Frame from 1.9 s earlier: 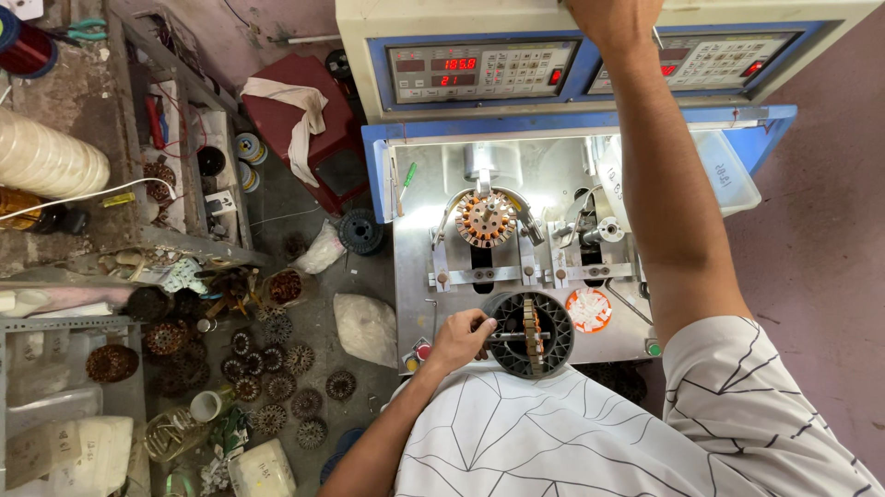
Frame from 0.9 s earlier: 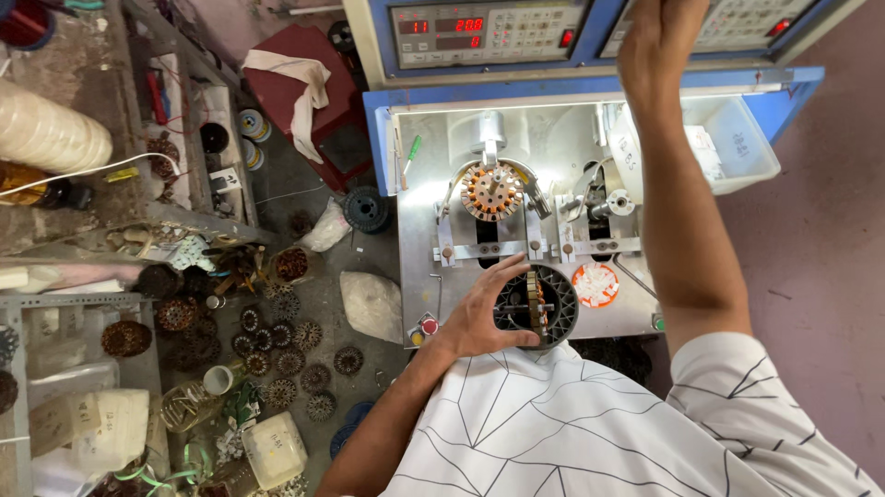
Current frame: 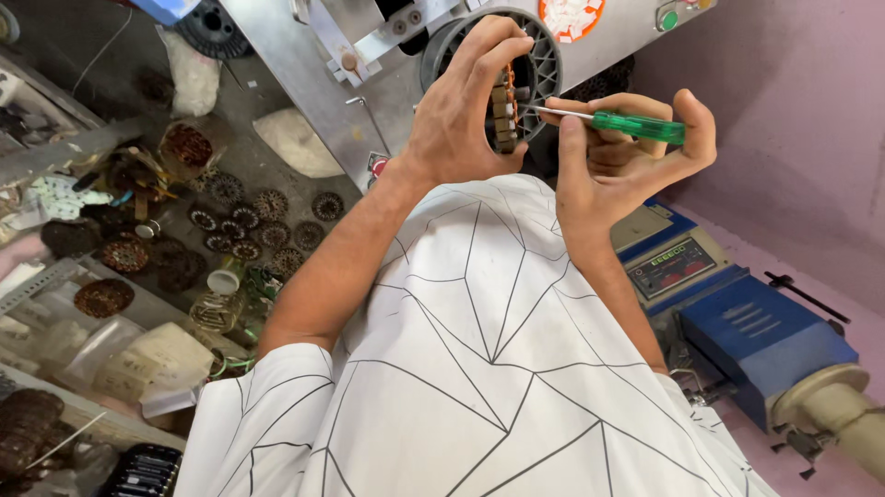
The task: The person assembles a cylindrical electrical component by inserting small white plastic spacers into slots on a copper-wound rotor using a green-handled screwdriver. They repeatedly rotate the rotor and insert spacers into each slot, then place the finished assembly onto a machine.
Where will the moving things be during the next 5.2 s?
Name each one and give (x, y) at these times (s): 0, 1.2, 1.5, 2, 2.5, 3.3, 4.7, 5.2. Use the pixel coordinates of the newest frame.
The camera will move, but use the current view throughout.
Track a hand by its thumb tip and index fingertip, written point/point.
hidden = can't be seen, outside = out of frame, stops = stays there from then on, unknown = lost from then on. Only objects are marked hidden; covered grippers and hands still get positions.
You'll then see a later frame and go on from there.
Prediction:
green-handled screwdriver: (608, 121) (574, 139) (566, 103) (608, 82) (547, 93) (597, 39) (630, 146) (582, 155)
copper-wound rotor with steel shaft: (506, 108) (513, 104) (513, 103) (510, 107) (500, 113) (503, 98) (527, 107) (527, 107)
black ribbed plastic spool: (501, 77) (512, 97) (505, 97) (505, 101) (495, 96) (509, 87) (521, 102) (521, 102)
small white plastic spacer: hidden hidden hidden hidden hidden hidden (558, 122) (538, 150)
left hand: (523, 141)/(521, 44) (506, 103)/(507, 78) (508, 103)/(511, 73) (505, 98)/(518, 70) (499, 106)/(507, 80) (478, 68)/(489, 28) (553, 130)/(554, 115) (530, 156)/(531, 150)
right hand: (571, 115)/(680, 102) (547, 127)/(595, 158) (542, 98)/(585, 119) (570, 80)/(650, 64) (530, 94)/(566, 87) (578, 54)/(589, 36) (570, 122)/(575, 113) (553, 147)/(553, 140)

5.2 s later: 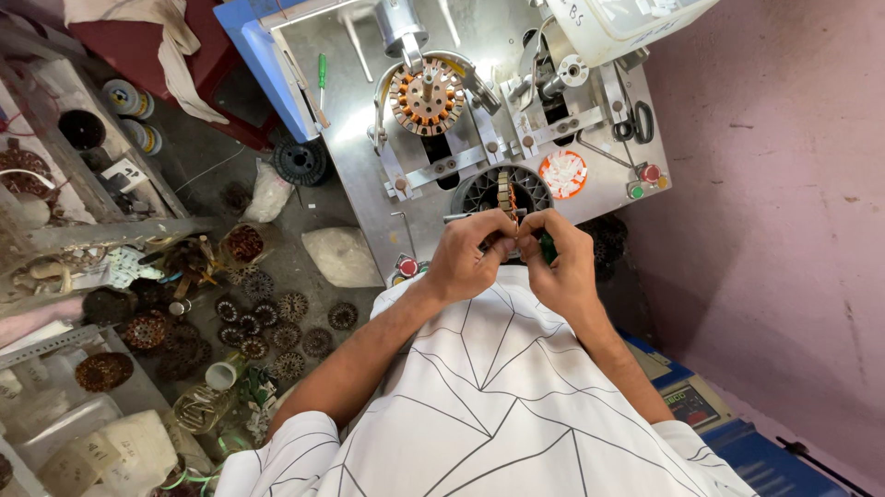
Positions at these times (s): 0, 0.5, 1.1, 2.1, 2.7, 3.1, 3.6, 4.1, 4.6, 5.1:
green-handled screwdriver: (546, 244) (564, 255) (552, 240) (540, 240) (556, 211) (550, 210) (551, 215) (552, 209) (536, 213) (544, 218)
copper-wound rotor with steel shaft: (506, 204) (506, 204) (503, 210) (502, 222) (502, 225) (500, 229) (503, 225) (504, 222) (503, 231) (500, 240)
black ribbed plastic spool: (506, 210) (506, 210) (501, 210) (505, 215) (501, 216) (501, 222) (505, 224) stops
left hand: (509, 240)/(509, 234) (512, 242)/(511, 228) (487, 222)/(507, 180) (497, 220)/(506, 202) (493, 234)/(502, 202) (491, 239)/(504, 209) (471, 222)/(478, 203) (411, 226)/(404, 225) (387, 65)/(369, 60) (406, 59)/(399, 65)
right hand: (526, 237)/(525, 230) (523, 244)/(528, 234) (519, 224)/(525, 216) (519, 225)/(516, 219) (518, 231)/(521, 220) (513, 235)/(519, 222) (515, 235)/(520, 222) (515, 230)/(519, 213) (511, 234)/(513, 223) (511, 229)/(512, 216)

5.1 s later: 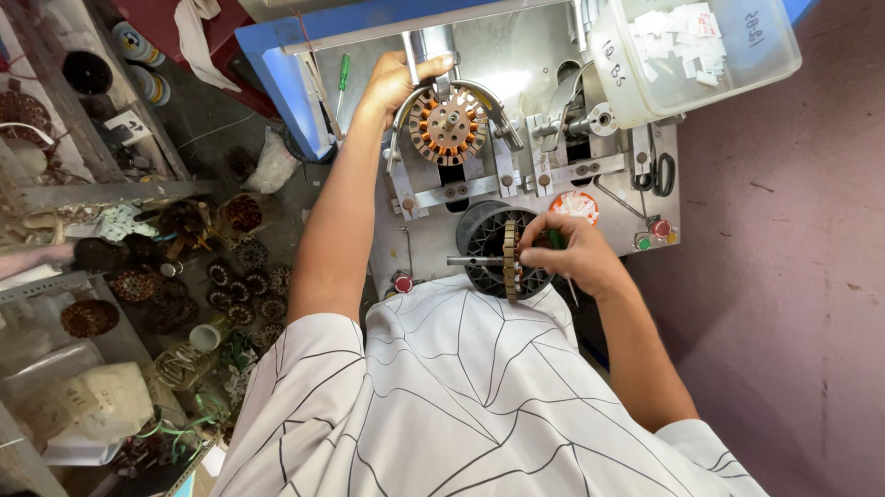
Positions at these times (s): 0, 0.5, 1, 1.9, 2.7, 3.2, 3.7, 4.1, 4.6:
green-handled screwdriver: (559, 246) (568, 222) (561, 230) (558, 230) (551, 231) (543, 234) (605, 231) (575, 249) (532, 262)
copper-wound rotor with steel shaft: (512, 260) (511, 260) (513, 248) (507, 230) (499, 233) (500, 230) (505, 224) (511, 219) (515, 226)
black ribbed plastic spool: (509, 253) (509, 253) (509, 253) (506, 228) (507, 225) (502, 224) (506, 218) (509, 220) (513, 224)
left hand: (446, 62)/(436, 65) (375, 129)/(366, 136) (413, 272)/(404, 263) (491, 228)/(497, 196) (494, 239)/(507, 201) (492, 230)/(507, 199) (518, 265)/(525, 184) (506, 234)/(517, 186) (510, 226)/(525, 200)
right hand: (524, 250)/(527, 238) (529, 222)/(529, 213) (526, 234)/(524, 227) (517, 232)/(519, 221) (516, 230)/(523, 223) (517, 233)/(521, 222) (618, 224)/(638, 216) (555, 242)/(619, 246) (523, 250)/(526, 260)

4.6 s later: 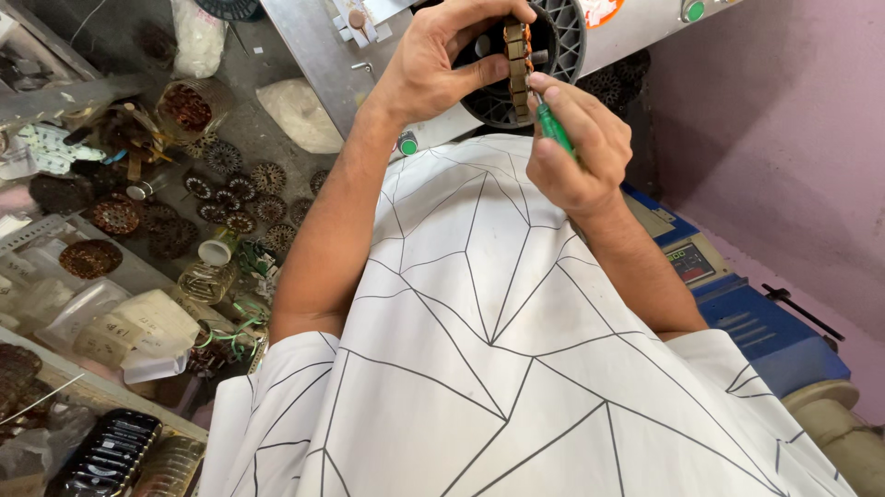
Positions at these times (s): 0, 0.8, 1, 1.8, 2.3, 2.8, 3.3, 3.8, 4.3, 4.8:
green-handled screwdriver: (552, 126) (589, 114) (577, 84) (591, 13) outside (618, 21) (621, 19) (625, 18) (622, 103) (588, 122)
copper-wound rotor with steel shaft: (519, 66) (525, 78) (523, 79) (517, 86) (513, 83) (501, 75) (511, 80) (510, 82) (515, 62) (515, 62)
small white plastic spacer: hidden hidden hidden hidden hidden hidden hidden hidden (545, 70) (523, 100)
left hand: (512, 67)/(528, 15) (520, 73)/(532, 18) (517, 75)/(530, 25) (509, 78)/(519, 35) (499, 80)/(519, 26) (490, 69)/(508, 4) (493, 68)/(513, 11) (527, 70)/(528, 36) (528, 76)/(527, 60) (515, 109)/(512, 94)
right hand: (535, 105)/(542, 128) (565, 91)/(619, 125) (552, 76)/(595, 105) (562, 38)/outside outside (593, 29)/(609, 17) (564, 45)/(562, 31) outside (555, 74)/(562, 57) (541, 99)/(545, 84)

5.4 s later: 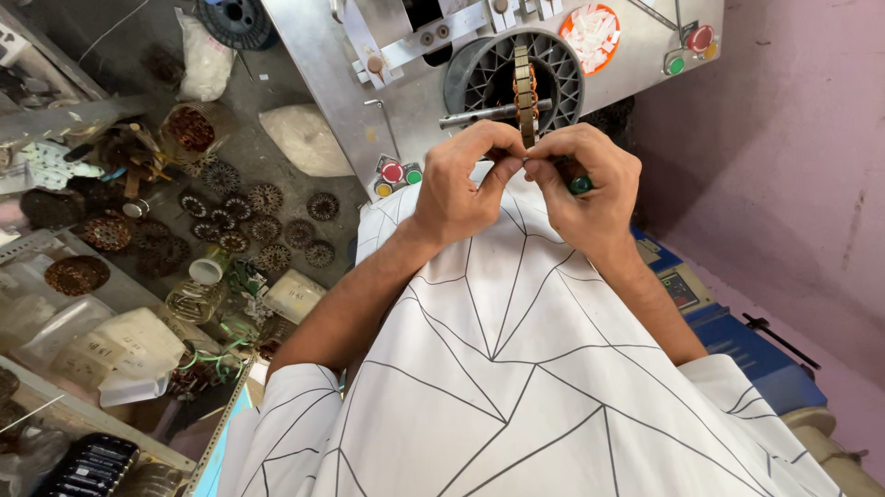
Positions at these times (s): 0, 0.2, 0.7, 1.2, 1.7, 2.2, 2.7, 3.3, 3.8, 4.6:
green-handled screwdriver: (579, 184) (596, 167) (593, 158) (581, 156) (576, 147) (562, 148) (565, 140) (580, 108) (594, 108) (593, 110)
copper-wound rotor with steel shaft: (526, 99) (526, 99) (527, 124) (526, 120) (526, 125) (523, 131) (524, 129) (524, 128) (525, 136) (528, 140)
black ribbed plastic spool: (520, 91) (520, 91) (521, 109) (520, 106) (519, 106) (519, 119) (518, 114) (516, 113) (517, 123) (518, 125)
small white plastic spacer: (526, 160) (546, 124) (544, 116) (537, 115) (536, 115) hidden hidden hidden hidden hidden
left hand: (517, 158)/(517, 148) (514, 134)/(515, 105) (521, 128)/(536, 85) (520, 121)/(532, 84) (520, 116)/(528, 87) (515, 124)/(526, 96) (515, 123)/(528, 95) (517, 120)/(531, 91) (513, 140)/(534, 98) (514, 155)/(538, 100)
right hand: (534, 156)/(538, 148) (546, 133)/(554, 124) (546, 121)/(554, 114) (543, 120)/(548, 111) (542, 125)/(543, 112) (536, 135)/(536, 116) (537, 134)/(537, 115) (540, 129)/(541, 114) (544, 137)/(544, 124) (543, 142)/(546, 129)

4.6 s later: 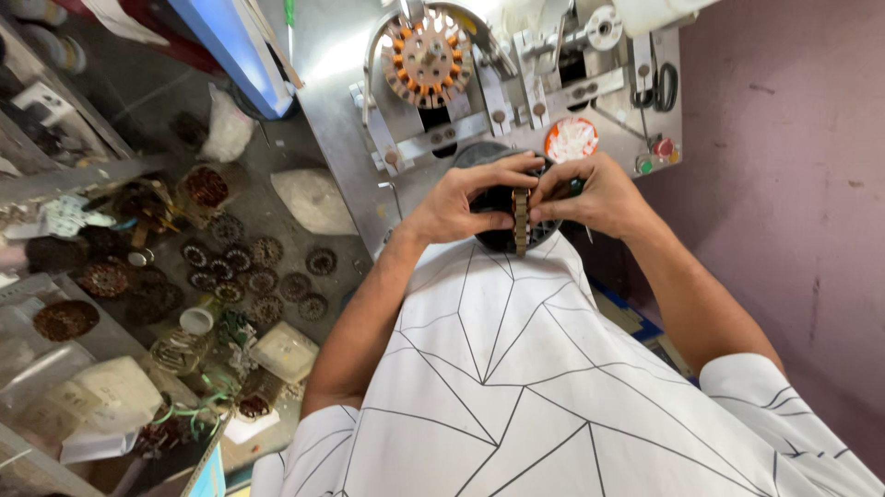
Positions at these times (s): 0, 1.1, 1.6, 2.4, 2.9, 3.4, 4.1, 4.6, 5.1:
green-handled screwdriver: (577, 193) (577, 188) (574, 202) (616, 180) (600, 197) (599, 223) stops
copper-wound rotor with steel shaft: (521, 214) (517, 200) (517, 205) (508, 192) stops
black ribbed plastic spool: (513, 202) (502, 186) (505, 191) (511, 187) (509, 186) stops
left hand: (510, 228)/(532, 185) (513, 249)/(530, 177) (505, 206)/(525, 177) (522, 237)/(521, 147) (527, 238)/(531, 155) (473, 154)/(470, 126) (443, 107)/(405, 60) (438, 97)/(400, 48) (434, 85)/(396, 43)
right hand: (535, 217)/(537, 206) (535, 205)/(541, 194) (532, 206)/(538, 194) (617, 174)/(644, 159) (580, 198)/(642, 175) (571, 214)/(642, 212) (579, 214)/(648, 214) stops

